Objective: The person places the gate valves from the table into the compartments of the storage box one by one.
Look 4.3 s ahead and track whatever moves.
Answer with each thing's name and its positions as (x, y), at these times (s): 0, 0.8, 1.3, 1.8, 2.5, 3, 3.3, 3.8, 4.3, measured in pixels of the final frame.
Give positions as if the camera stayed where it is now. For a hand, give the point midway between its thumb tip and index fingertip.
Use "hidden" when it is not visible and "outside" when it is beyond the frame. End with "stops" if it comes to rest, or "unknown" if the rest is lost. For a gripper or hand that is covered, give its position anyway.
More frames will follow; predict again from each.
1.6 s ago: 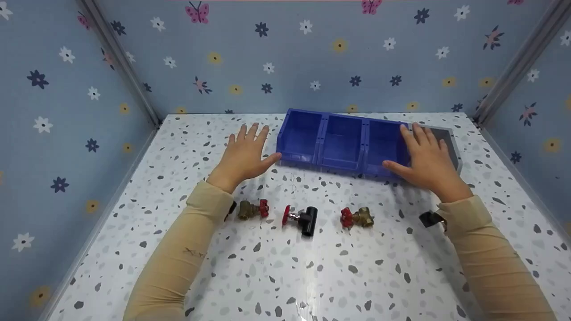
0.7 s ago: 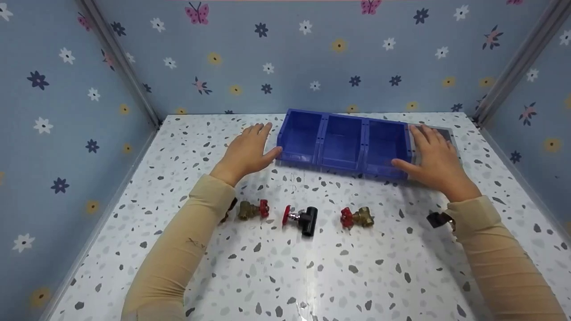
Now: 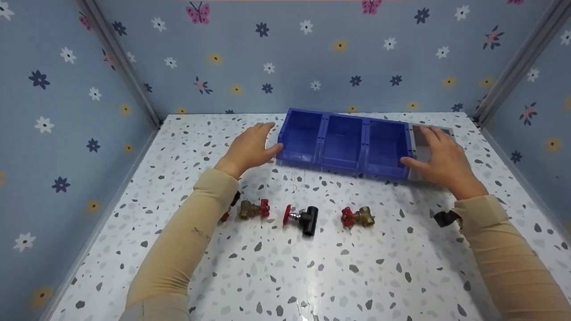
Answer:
right hand: (404, 139) (417, 134) (424, 134) (432, 135) (440, 136) (444, 140) (447, 145) (450, 150) (451, 150)

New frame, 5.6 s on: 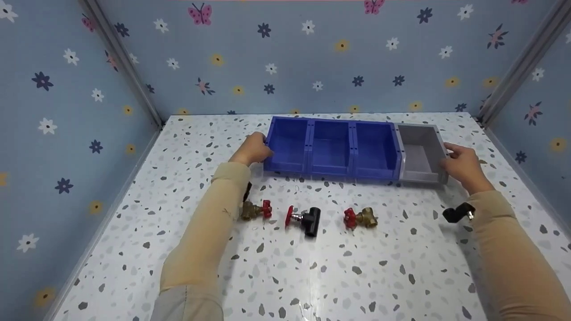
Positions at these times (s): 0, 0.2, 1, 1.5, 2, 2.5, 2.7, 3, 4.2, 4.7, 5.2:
blue and gray four-compartment storage box: (353, 150) (351, 151) (338, 150) (329, 149) stops
left hand: (262, 146) (260, 148) (248, 151) (239, 153) (235, 153) (237, 150) stops
right hand: (436, 147) (433, 147) (418, 145) (407, 142) (402, 141) (401, 136) (399, 132) (387, 134) (369, 157) (364, 168) (362, 180)

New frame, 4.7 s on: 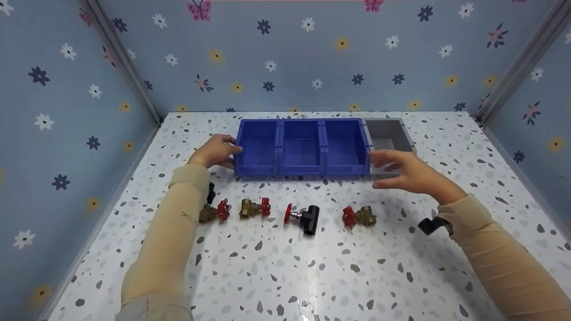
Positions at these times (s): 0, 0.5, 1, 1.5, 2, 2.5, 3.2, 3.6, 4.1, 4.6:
right hand: (363, 166) (361, 179) (358, 190) (357, 202) (356, 211) (356, 215) (355, 218) (355, 218) (354, 213) (353, 210)

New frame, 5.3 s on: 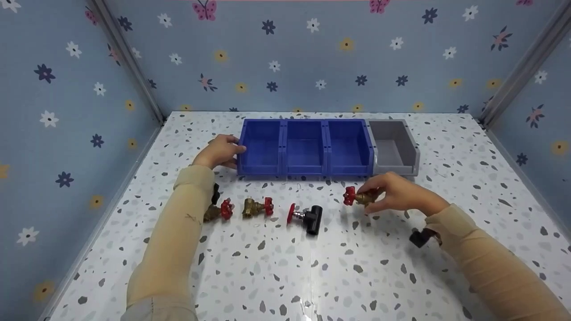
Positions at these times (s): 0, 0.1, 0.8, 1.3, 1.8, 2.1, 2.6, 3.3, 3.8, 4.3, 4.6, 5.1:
brass gate valve with red handwheel: (360, 197) (359, 197) (362, 186) (366, 178) (369, 169) (370, 163) (375, 152) (383, 139) (391, 132) (396, 128) stops
right hand: (354, 201) (354, 200) (357, 190) (360, 182) (362, 174) (364, 167) (370, 157) (377, 144) (382, 136) (387, 130) (388, 127) (387, 124)

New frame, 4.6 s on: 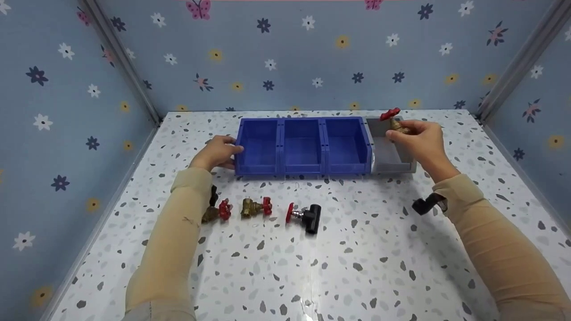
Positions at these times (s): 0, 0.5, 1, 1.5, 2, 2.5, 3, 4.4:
brass gate valve with red handwheel: (394, 123) (393, 121) (391, 121) (389, 123) (388, 125) (386, 128) (384, 132) (380, 143)
right hand: (385, 124) (384, 121) (381, 121) (379, 124) (377, 125) (376, 128) (374, 130) (369, 140)

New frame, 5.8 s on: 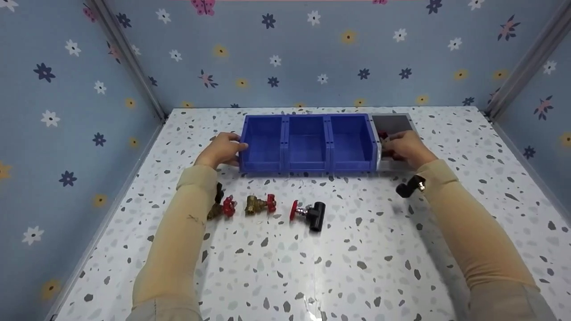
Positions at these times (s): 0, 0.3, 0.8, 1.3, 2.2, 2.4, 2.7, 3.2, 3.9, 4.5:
right hand: (379, 138) (382, 135) (381, 132) (386, 125) (380, 123) (378, 121) (374, 123) (364, 128) (347, 142) (330, 159)

